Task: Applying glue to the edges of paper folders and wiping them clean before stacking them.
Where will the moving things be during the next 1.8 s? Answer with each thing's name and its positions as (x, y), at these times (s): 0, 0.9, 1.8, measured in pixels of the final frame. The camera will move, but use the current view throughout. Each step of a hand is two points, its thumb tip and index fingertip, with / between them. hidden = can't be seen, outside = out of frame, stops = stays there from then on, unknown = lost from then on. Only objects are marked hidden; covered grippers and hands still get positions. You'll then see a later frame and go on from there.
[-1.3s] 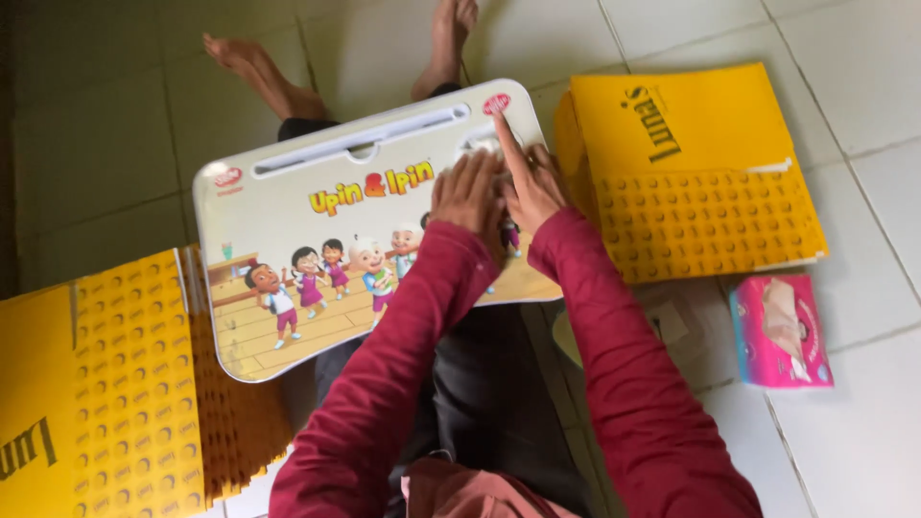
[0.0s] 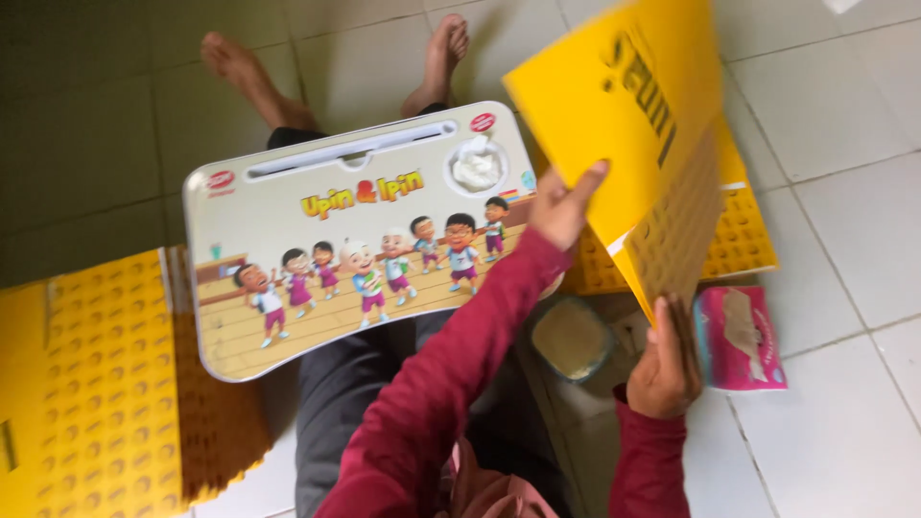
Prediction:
yellow Luna's paper folder: (640, 151) (307, 258) (328, 249)
left hand: (607, 157)/(603, 142) (345, 388)/(365, 368) (319, 345)/(347, 329)
right hand: (658, 328)/(663, 301) (446, 326)/(445, 320) (638, 373)/(656, 371)

